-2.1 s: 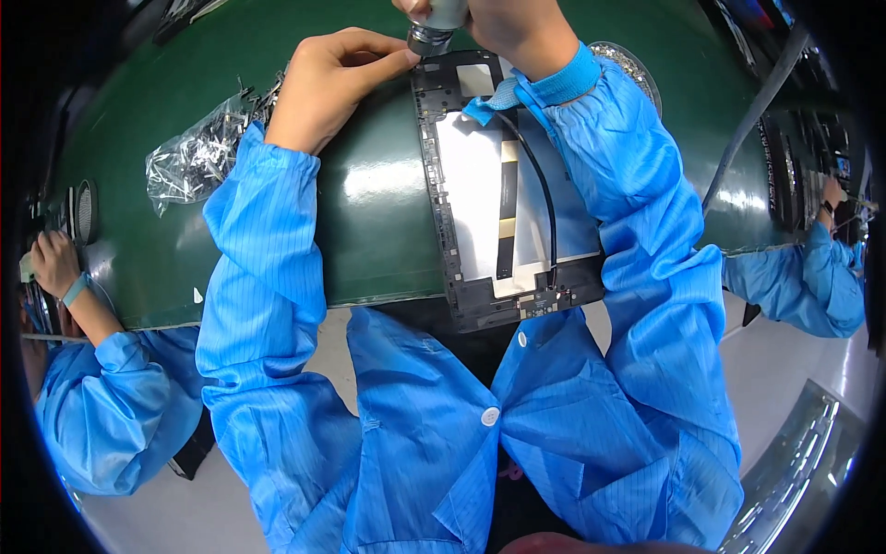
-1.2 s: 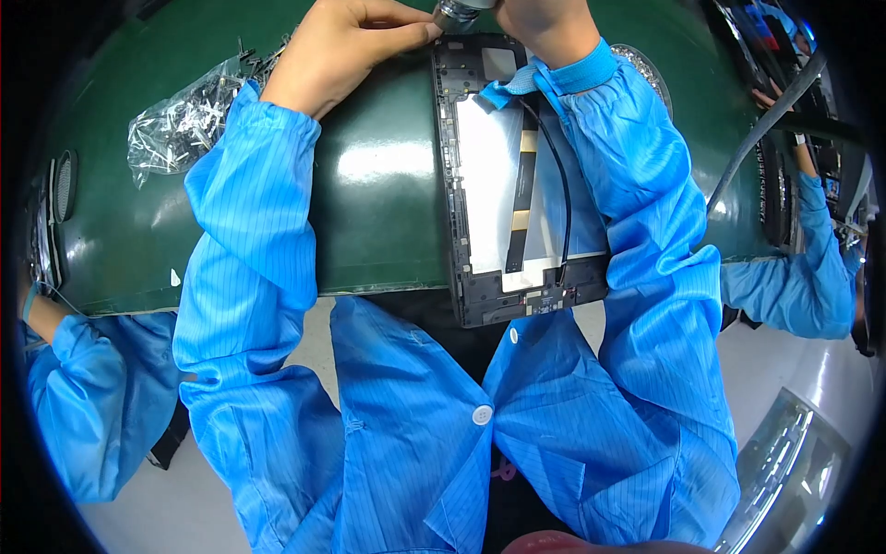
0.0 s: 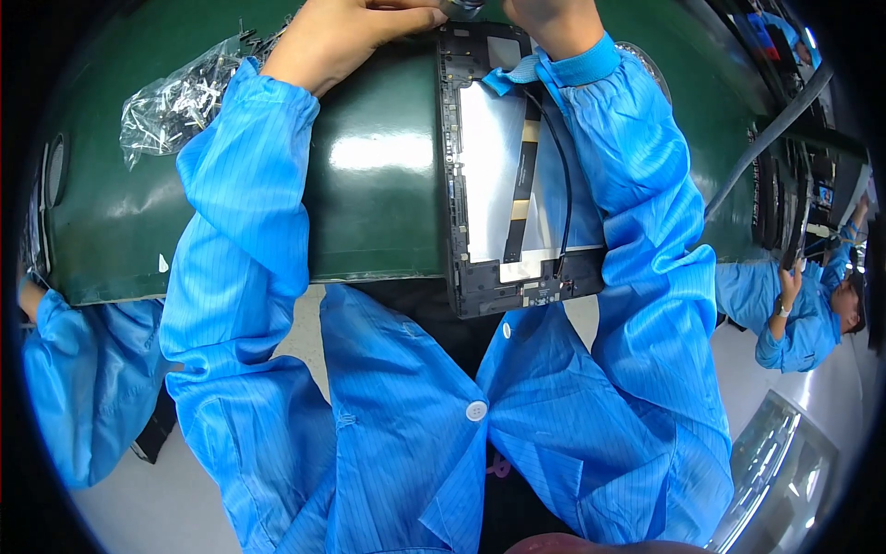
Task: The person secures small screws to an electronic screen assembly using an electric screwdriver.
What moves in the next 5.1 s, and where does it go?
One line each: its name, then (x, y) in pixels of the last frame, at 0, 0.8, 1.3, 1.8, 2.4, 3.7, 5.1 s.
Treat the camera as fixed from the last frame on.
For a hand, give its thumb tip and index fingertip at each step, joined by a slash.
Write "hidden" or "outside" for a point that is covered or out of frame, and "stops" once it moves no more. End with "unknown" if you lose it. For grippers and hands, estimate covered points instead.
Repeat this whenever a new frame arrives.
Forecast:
black-framed screen assembly: (523, 169) (523, 169) (499, 81) outside outside stops
pale corded electric screwdriver: (467, 4) outside hidden outside outside (723, 70) (677, 27)
round perforated screw tray: (635, 83) (635, 83) (635, 83) (635, 83) (635, 83) (635, 83) (585, 107)
left hand: (436, 19)/(435, 17) (460, 139)/(434, 91) (462, 187)/(449, 115) outside outside (565, 128)/(603, 88) (517, 138)/outside

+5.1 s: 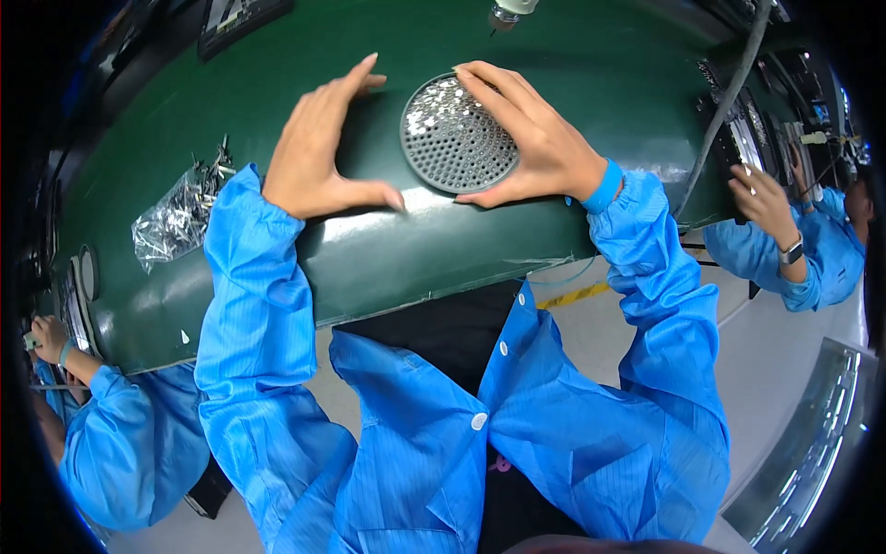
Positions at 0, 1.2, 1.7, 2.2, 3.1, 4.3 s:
round perforated screw tray: (461, 133) (440, 148) (439, 155) (434, 145) (438, 136) (431, 141)
left hand: (398, 190)/(372, 54) (304, 90)/(342, 52) (304, 97)/(337, 55) (309, 89)/(341, 53) stops
right hand: (470, 188)/(462, 69) (458, 198)/(435, 81) (452, 203)/(437, 83) (447, 200)/(434, 82) (454, 191)/(440, 74) (442, 206)/(444, 61)

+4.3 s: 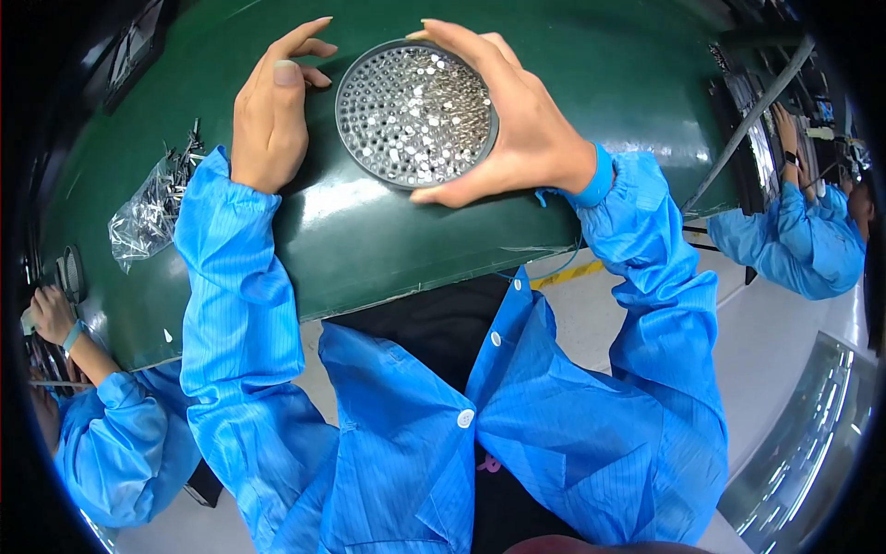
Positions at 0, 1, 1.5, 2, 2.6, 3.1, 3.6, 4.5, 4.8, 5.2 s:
round perforated screw tray: (417, 114) (431, 105) (442, 114) (444, 109) (437, 122) (437, 102) (437, 99) (445, 72) (446, 70) (464, 90)
right hand: (431, 186)/(432, 23) (447, 171)/(429, 27) (455, 169)/(435, 31) (459, 165)/(437, 43) (450, 183)/(439, 51) (441, 162)/(448, 33) (449, 167)/(453, 28) (581, 14)/(585, 17) outside outside

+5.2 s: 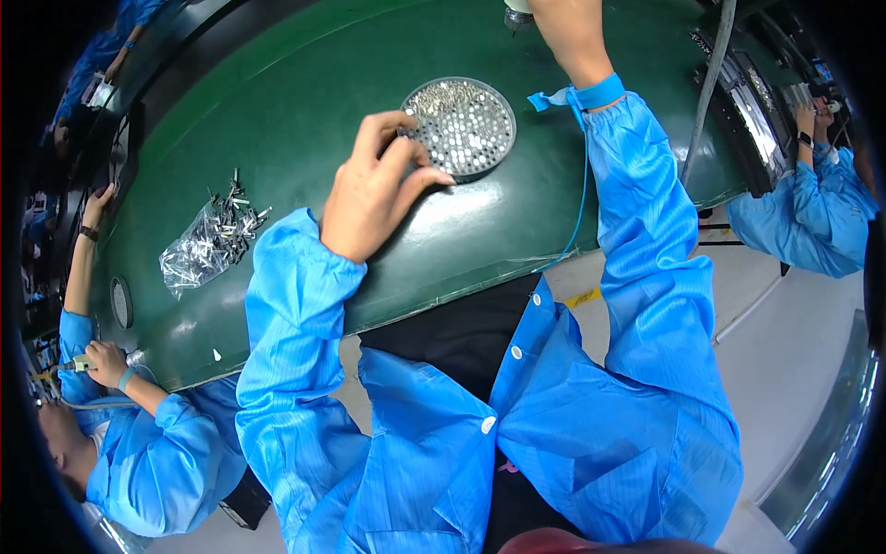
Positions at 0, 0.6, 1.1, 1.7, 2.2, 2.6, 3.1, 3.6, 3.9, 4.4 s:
pale corded electric screwdriver: (519, 10) (548, 3) (530, 11) (457, 59) (445, 74) (429, 91) (426, 90) (427, 86) (430, 87) outside
round perforated screw tray: (458, 127) (487, 107) (495, 104) stops
left hand: (446, 176)/(419, 158) (477, 155)/(443, 105) (395, 137)/(370, 94) (395, 135)/(383, 115) (398, 131)/(385, 119) (397, 135)/(385, 124) (397, 134)/(383, 121) (399, 133)/(385, 120) (399, 133)/(387, 123) (396, 129)/(386, 114)
right hand: outside outside outside (459, 5)/(433, 3) (448, 6)/(428, 10) (444, 13)/(425, 20) (443, 12)/(425, 19) (433, 12)/(415, 11) outside outside

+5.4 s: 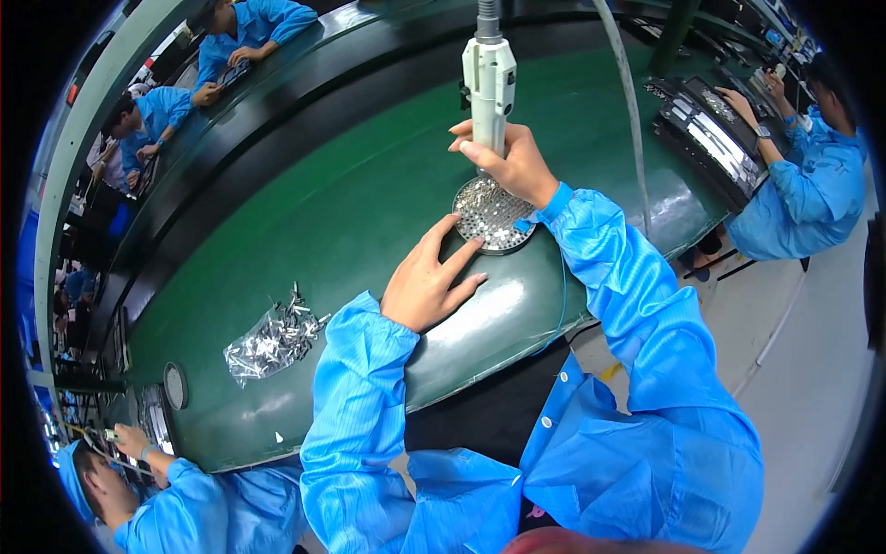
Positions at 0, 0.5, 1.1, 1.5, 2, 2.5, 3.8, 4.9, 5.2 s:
pale corded electric screwdriver: (489, 100) (482, 95) (518, 74) (504, 108) stops
left hand: (478, 279)/(479, 242) (490, 292)/(488, 253) (495, 289)/(488, 248) (492, 289)/(491, 245) (441, 269)/(420, 296) (462, 279)/(430, 304) (465, 270)/(437, 294) (482, 275)/(466, 299) (491, 279)/(491, 302)
right hand: (460, 148)/(455, 134) (515, 147)/(478, 133) (519, 107)/(512, 128) (509, 109)/(529, 141) (504, 101)/(521, 120) (530, 104)/(512, 100) (534, 100)/(517, 96) (525, 104)/(530, 120) (525, 101)/(543, 129)

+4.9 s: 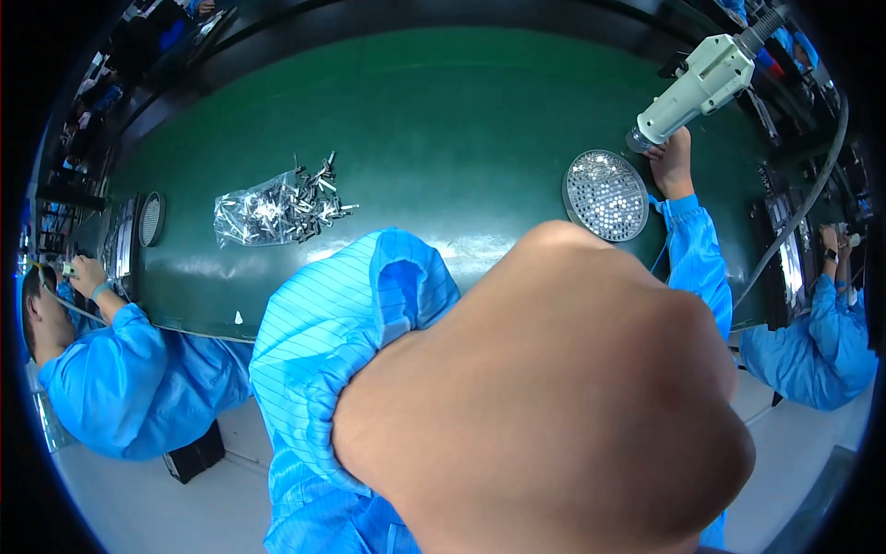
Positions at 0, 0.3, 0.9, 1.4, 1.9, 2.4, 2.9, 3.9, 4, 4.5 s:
left hand: (639, 279)/(596, 293) (619, 279)/(603, 304) (544, 342)/(554, 307) (549, 335)/(561, 292) (597, 479)/(601, 446) (352, 541)/(337, 539) (555, 221)/(493, 209) (512, 235)/(481, 242) (521, 228)/(482, 244) (498, 233)/(470, 247)
right hand: (665, 107)/(660, 123) (668, 105)/(670, 140) (648, 116)/(642, 126) (670, 98)/(665, 140) (667, 95)/(659, 141) (665, 105)/(651, 126) (694, 129)/(681, 120) (690, 121)/(670, 113) (684, 120)/(663, 119) (675, 125)/(655, 119)

